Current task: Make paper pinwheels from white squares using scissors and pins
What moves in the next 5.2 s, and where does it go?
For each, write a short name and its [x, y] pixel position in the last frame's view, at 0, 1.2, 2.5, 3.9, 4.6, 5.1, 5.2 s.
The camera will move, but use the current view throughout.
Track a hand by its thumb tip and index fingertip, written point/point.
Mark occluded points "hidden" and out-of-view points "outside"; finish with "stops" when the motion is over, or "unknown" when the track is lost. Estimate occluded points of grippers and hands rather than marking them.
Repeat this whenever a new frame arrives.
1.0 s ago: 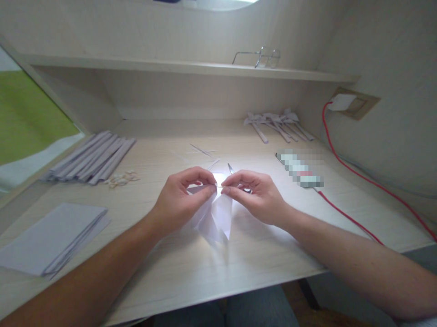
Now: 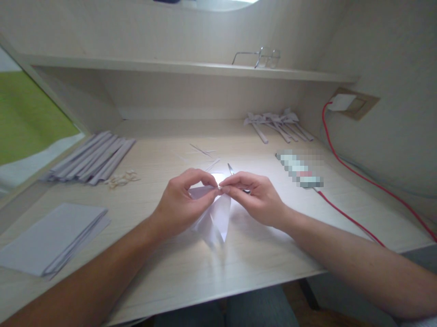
white paper pinwheel: [215, 211] [209, 194] [216, 189] [221, 183] stops
left hand: [219, 189]/[218, 189] [207, 179]/[207, 174] [213, 186]/[216, 183] [214, 189]/[215, 185] [214, 191]/[213, 190] [218, 192]/[217, 189] [217, 193]/[217, 189]
right hand: [224, 189]/[220, 190] [229, 185]/[224, 181] [231, 187]/[224, 184] [231, 191]/[225, 191] [231, 190]/[225, 189] [230, 193]/[223, 194] [230, 194]/[223, 194]

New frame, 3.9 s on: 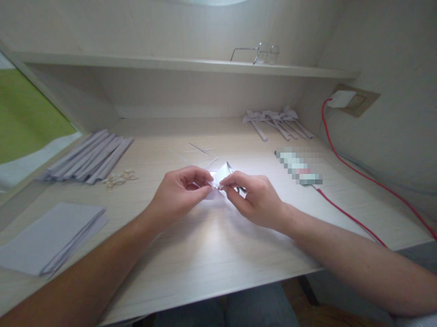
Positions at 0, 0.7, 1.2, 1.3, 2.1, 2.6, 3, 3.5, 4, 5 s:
white paper pinwheel: [218, 182] [218, 182] [218, 184] [218, 184] [217, 185] [217, 186] [216, 183] [215, 188] [206, 191] [210, 187]
left hand: [212, 188]/[213, 183] [212, 190]/[211, 189] [215, 191]/[215, 187] [215, 192]/[215, 187] [212, 192]/[215, 187] [214, 190]/[216, 188] [214, 192]/[215, 178] [211, 192]/[214, 178] [210, 190]/[215, 178] [197, 177]/[202, 177]
right hand: [229, 189]/[223, 189] [229, 188]/[223, 187] [228, 192]/[221, 192] [228, 192]/[221, 192] [230, 191]/[221, 192] [229, 192]/[221, 194] [226, 193]/[224, 192] [224, 195]/[223, 190] [226, 199]/[214, 188] [224, 190]/[223, 186]

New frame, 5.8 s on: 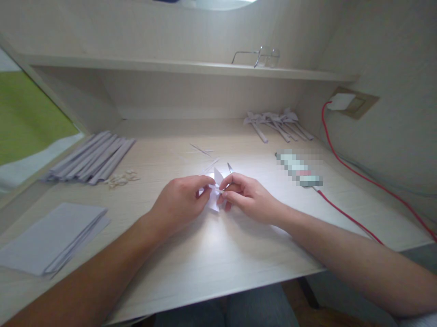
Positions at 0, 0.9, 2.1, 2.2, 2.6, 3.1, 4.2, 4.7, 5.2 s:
white paper pinwheel: [215, 190] [218, 185] [219, 188] [220, 188] [218, 189] [216, 178] [215, 180] [221, 180] [221, 179]
left hand: [206, 190]/[214, 188] [207, 188]/[215, 184] [214, 190]/[217, 181] [215, 190]/[218, 180] [218, 190]/[216, 176] [204, 172]/[196, 168] [202, 181]/[208, 180] [210, 186]/[217, 182] [211, 186]/[216, 181]
right hand: [223, 196]/[221, 193] [227, 193]/[222, 190] [226, 198]/[224, 191] [226, 199]/[222, 190] [228, 199]/[218, 189] [228, 185]/[228, 181] [224, 187]/[225, 185] [228, 193]/[224, 186] [229, 194]/[223, 188]

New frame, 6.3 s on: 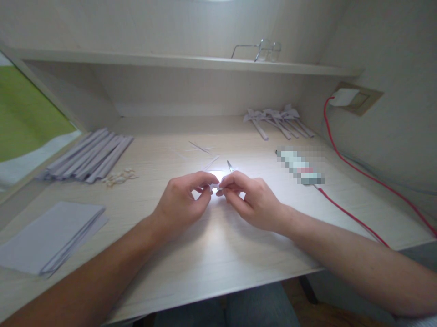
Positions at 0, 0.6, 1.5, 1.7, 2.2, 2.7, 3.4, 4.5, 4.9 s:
white paper pinwheel: [215, 187] [218, 185] [220, 196] [220, 197] [215, 188] [210, 187] [220, 172] [219, 181] [218, 179]
left hand: [207, 190]/[219, 186] [206, 192]/[220, 187] [211, 193]/[220, 193] [214, 193]/[221, 192] [211, 188]/[215, 183] [214, 190]/[220, 185] [211, 187]/[212, 181] [214, 184]/[220, 189] [216, 179]/[219, 184]
right hand: [229, 192]/[222, 191] [229, 193]/[221, 192] [229, 193]/[226, 184] [227, 194]/[225, 186] [224, 194]/[224, 191] [219, 193]/[221, 190] [228, 174]/[233, 174] [231, 186]/[225, 188] [233, 186]/[225, 188]

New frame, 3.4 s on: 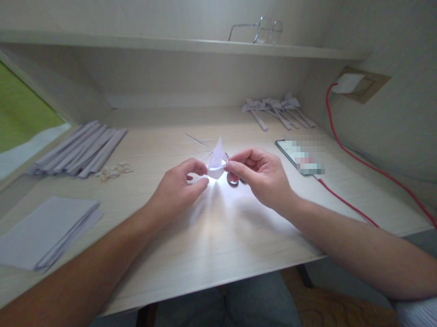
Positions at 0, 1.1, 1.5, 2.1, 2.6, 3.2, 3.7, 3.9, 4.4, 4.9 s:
white paper pinwheel: [216, 163] [216, 173] [215, 171] [219, 171] [219, 168] [220, 169] [225, 173] [226, 172] [224, 172] [222, 171]
left hand: [208, 179]/[209, 174] [210, 176]/[217, 182] [213, 171]/[216, 176] [225, 177]/[223, 169] [215, 166]/[217, 166] [214, 172]/[215, 166] [216, 172]/[216, 165] [217, 174]/[218, 166] [214, 174]/[218, 169] [213, 172]/[216, 168]
right hand: [224, 165]/[230, 165] [228, 178]/[223, 179] [231, 177]/[222, 179] [234, 179]/[228, 178] [234, 177]/[229, 177] [235, 175]/[233, 176] [223, 176]/[224, 172] [223, 175]/[221, 173] [224, 178]/[222, 176] [229, 173]/[234, 165]

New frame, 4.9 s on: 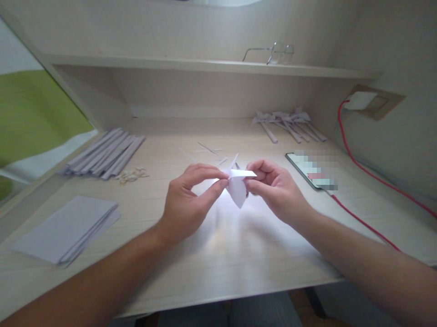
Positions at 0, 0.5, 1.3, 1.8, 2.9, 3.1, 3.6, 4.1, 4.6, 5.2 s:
white paper pinwheel: [237, 182] [237, 182] [234, 182] [235, 181] [238, 184] [238, 185] [236, 188] [236, 188] [237, 191] [235, 192]
left hand: [229, 183]/[232, 178] [228, 183]/[227, 182] [227, 179]/[227, 177] [230, 179]/[227, 175] [231, 182]/[229, 179] [228, 181]/[230, 178] [226, 184]/[223, 179] [228, 186]/[226, 186] [227, 188]/[230, 182] [227, 186]/[226, 186]
right hand: [243, 183]/[248, 176] [241, 182]/[247, 175] [239, 188]/[239, 180] [240, 186]/[241, 183] [240, 185]/[236, 194] [240, 183]/[238, 195] [240, 186]/[237, 199] stops

